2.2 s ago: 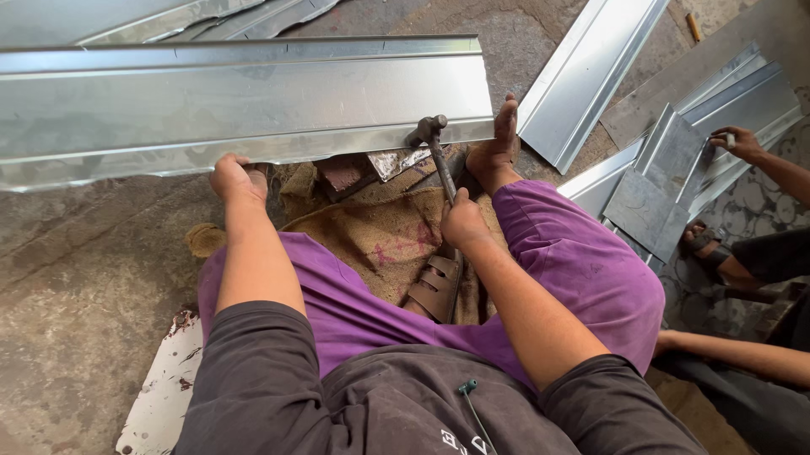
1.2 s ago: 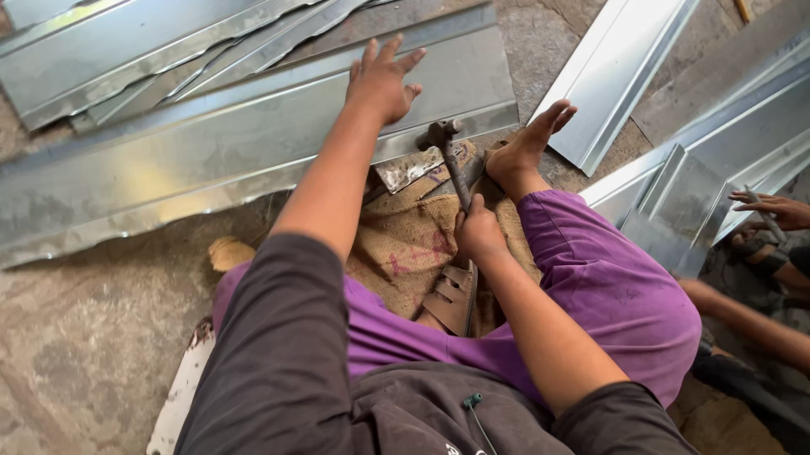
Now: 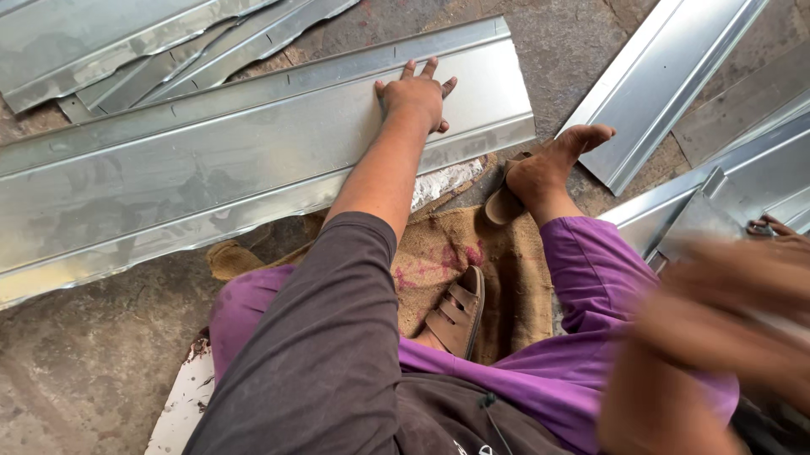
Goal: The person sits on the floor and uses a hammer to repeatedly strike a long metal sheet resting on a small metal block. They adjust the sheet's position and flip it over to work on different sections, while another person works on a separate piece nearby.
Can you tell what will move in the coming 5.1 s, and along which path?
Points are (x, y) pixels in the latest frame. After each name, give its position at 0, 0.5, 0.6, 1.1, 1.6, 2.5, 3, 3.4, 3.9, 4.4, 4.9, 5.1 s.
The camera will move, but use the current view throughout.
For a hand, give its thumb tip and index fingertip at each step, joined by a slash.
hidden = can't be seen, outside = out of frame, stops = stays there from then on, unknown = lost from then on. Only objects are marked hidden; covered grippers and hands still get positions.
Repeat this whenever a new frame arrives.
ball-peen hammer: (778, 331) (771, 298) (749, 349) (725, 320) (695, 268) (541, 176) (570, 155) (490, 162) (485, 185) (453, 193) (511, 314) (515, 301)
long ribbed metal sheet: (247, 162) (246, 168) (245, 166) (247, 168) (244, 167) (242, 172) (244, 168) (238, 171) (241, 168) (235, 179) (245, 109) (248, 65)
left hand: (444, 133)/(455, 75) (448, 134)/(454, 76) (448, 134)/(455, 76) (450, 134)/(451, 76) (447, 133)/(445, 76) (448, 127)/(441, 69) (445, 127)/(437, 70) (445, 123)/(436, 64) (443, 125)/(434, 68) (444, 125)/(434, 70) (450, 153)/(467, 110) (438, 184)/(453, 134)
right hand: (507, 233)/(505, 228) (605, 270)/(585, 254) (524, 249)/(514, 236) (533, 268)/(525, 251) (550, 272)/(544, 258) (519, 224)/(520, 235) (531, 214)/(523, 222) (497, 216)/(502, 221) (479, 226)/(481, 227) (463, 233)/(473, 239) (498, 323)/(504, 336) (502, 325)/(508, 335)

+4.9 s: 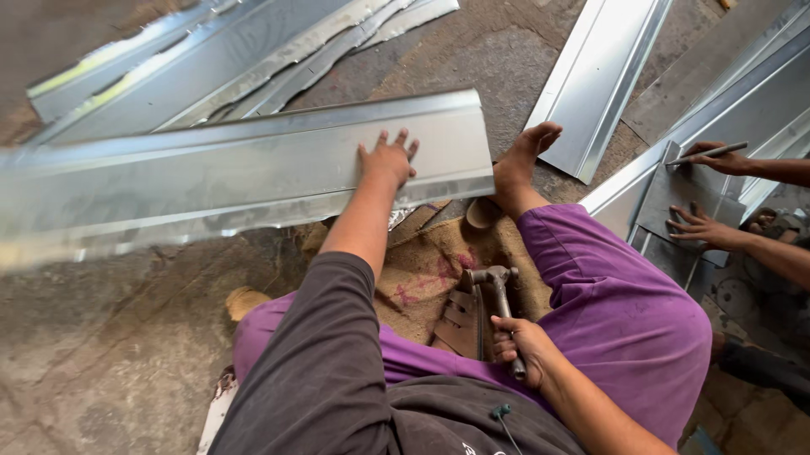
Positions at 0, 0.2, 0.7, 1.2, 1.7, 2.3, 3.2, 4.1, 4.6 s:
ball-peen hammer: (501, 303) (503, 291) (521, 303) (549, 253) (470, 255) hidden hidden hidden (458, 255)
long ribbed metal sheet: (234, 174) (230, 138) (307, 119) (312, 139) (314, 150) (306, 137) (332, 94) (313, 92) (310, 97)
left hand: (413, 174)/(419, 136) (407, 201)/(411, 157) (382, 226)/(377, 168) (373, 218)/(356, 176) (357, 250)/(361, 260) (357, 253)/(351, 269) (346, 227)/(331, 241) (334, 193)/(294, 190) (328, 177)/(295, 182)
right hand: (492, 315)/(501, 325) (496, 316)/(504, 325) (522, 347)/(535, 349) (538, 284)/(541, 285) (462, 273)/(475, 269) (423, 206)/(447, 176) (415, 214)/(440, 186) (394, 179)/(419, 143) (472, 224)/(476, 220)

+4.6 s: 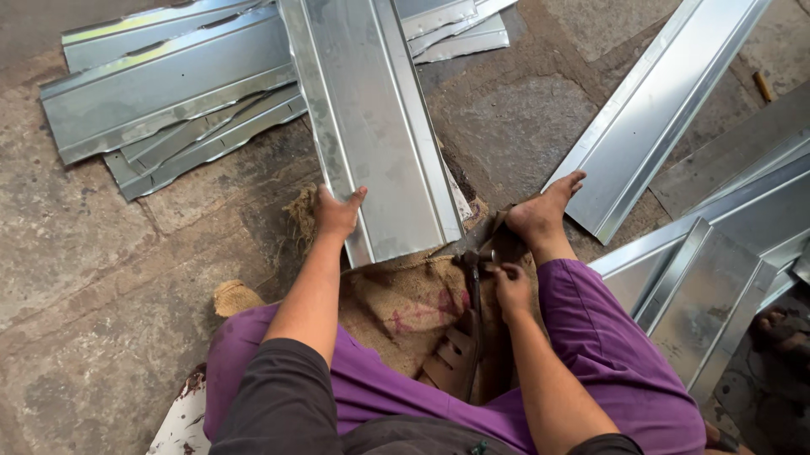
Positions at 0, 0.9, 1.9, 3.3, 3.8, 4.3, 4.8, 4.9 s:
ball-peen hammer: (476, 291) (508, 252) (686, 382) (482, 209) (490, 216) (495, 241) (508, 237) (510, 232)
long ribbed metal sheet: (367, 101) (367, 111) (364, 106) (359, 104) (363, 103) (362, 106) (383, 112) (405, 115)
left hand: (366, 185)/(329, 181) (377, 173)/(327, 186) (375, 171)/(329, 185) (369, 174)/(323, 185) (369, 171)/(328, 186) (371, 177)/(326, 187) (393, 183)/(367, 175) (400, 173)/(361, 162)
right hand: (497, 263)/(501, 260) (495, 246)/(502, 247) (595, 343)/(576, 293) (487, 215)/(488, 222) (496, 230)/(494, 241) (499, 248)/(490, 260) (512, 245)/(508, 264) (514, 244)/(507, 266)

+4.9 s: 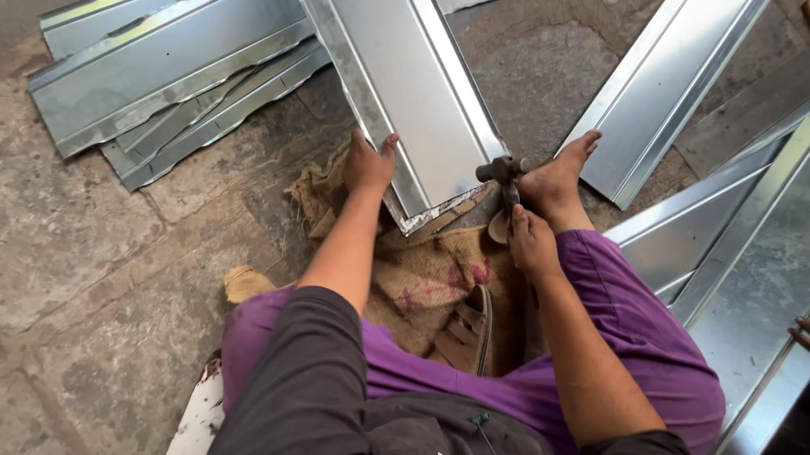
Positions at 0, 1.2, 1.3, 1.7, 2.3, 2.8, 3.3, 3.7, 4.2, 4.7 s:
ball-peen hammer: (511, 197) (696, 306) (589, 310) (598, 274) (546, 277) (429, 236) (492, 216) (431, 213) (457, 201) (423, 224)
long ribbed metal sheet: (395, 78) (404, 92) (405, 91) (407, 98) (402, 88) (397, 79) (401, 82) (402, 87) stops
left hand: (395, 142)/(354, 133) (378, 118)/(361, 130) (380, 119)/(366, 136) (378, 122)/(363, 137) (378, 123)/(363, 137) (380, 124)/(366, 138) (378, 119)/(362, 131) (378, 121)/(366, 134) stops
right hand: (516, 209)/(509, 233) (656, 313)/(612, 272) (475, 263)/(476, 250) (533, 278)/(510, 257) (490, 273)/(473, 264) (450, 253)/(453, 258) (497, 232)/(480, 237) (439, 230)/(444, 243) (453, 222)/(451, 233) (434, 237)/(442, 242)

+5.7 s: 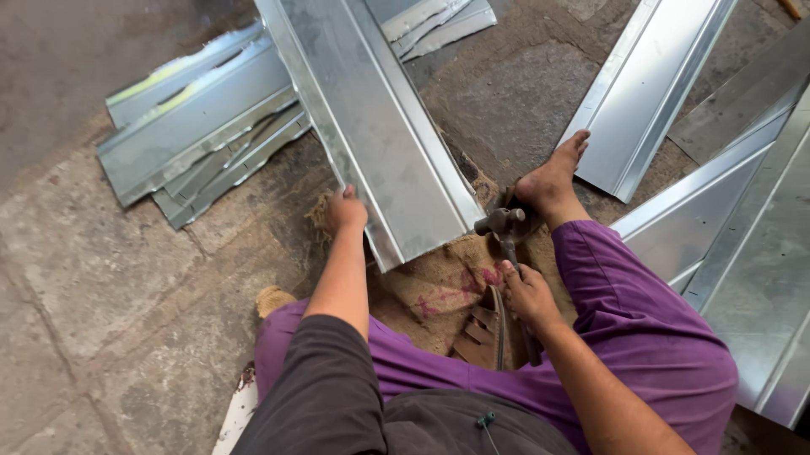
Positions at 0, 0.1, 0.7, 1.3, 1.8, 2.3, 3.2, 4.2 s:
ball-peen hammer: (509, 249) (507, 252) (510, 241) (528, 234) (667, 182) (462, 184) (587, 107) (506, 160)
long ribbed metal sheet: (359, 107) (354, 117) (357, 126) (363, 138) (361, 136) (358, 134) (362, 129) (366, 138)
left hand: (349, 189)/(350, 192) (346, 202)/(346, 202) (465, 263)/(446, 219) (423, 276)/(442, 236) (437, 277)/(441, 236) (437, 275)/(444, 236) (433, 283)/(438, 245) (432, 290)/(439, 249)
right hand: (505, 264)/(505, 283) (504, 264)/(503, 282) (505, 254)/(515, 264) (520, 243)/(528, 262) (643, 215)/(615, 211) (463, 198)/(473, 195) (540, 155)/(542, 156) (503, 200)/(507, 200)

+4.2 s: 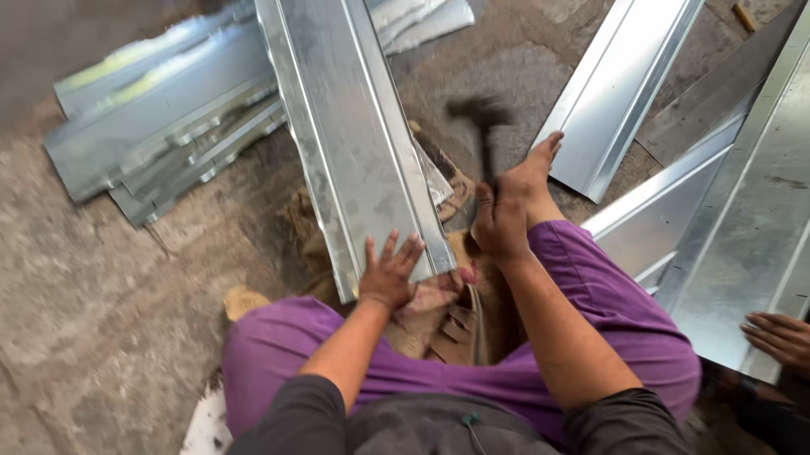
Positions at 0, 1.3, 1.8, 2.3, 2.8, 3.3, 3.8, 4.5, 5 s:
ball-peen hammer: (487, 152) (480, 197) (442, 170) (459, 182) (450, 180) (498, 227) (478, 241) (478, 250) (473, 247)
long ribbed metal sheet: (348, 133) (349, 137) (344, 134) (345, 129) (343, 130) (371, 122) (419, 131) (402, 115) (418, 105)
left hand: (417, 284)/(423, 243) (418, 282)/(421, 243) (415, 282)/(419, 243) (418, 283)/(422, 244) (423, 289)/(427, 251) (395, 298)/(401, 258) (301, 228)/(296, 195) (370, 171)/(335, 178) (365, 127)/(359, 130)
right hand: (485, 191)/(488, 191) (527, 194)/(516, 198) (452, 198)/(460, 195) (457, 202)/(466, 195) (456, 195)/(467, 198) (488, 237)/(491, 251) (472, 256)/(477, 271) (472, 262)/(478, 274) (469, 270)/(480, 275)

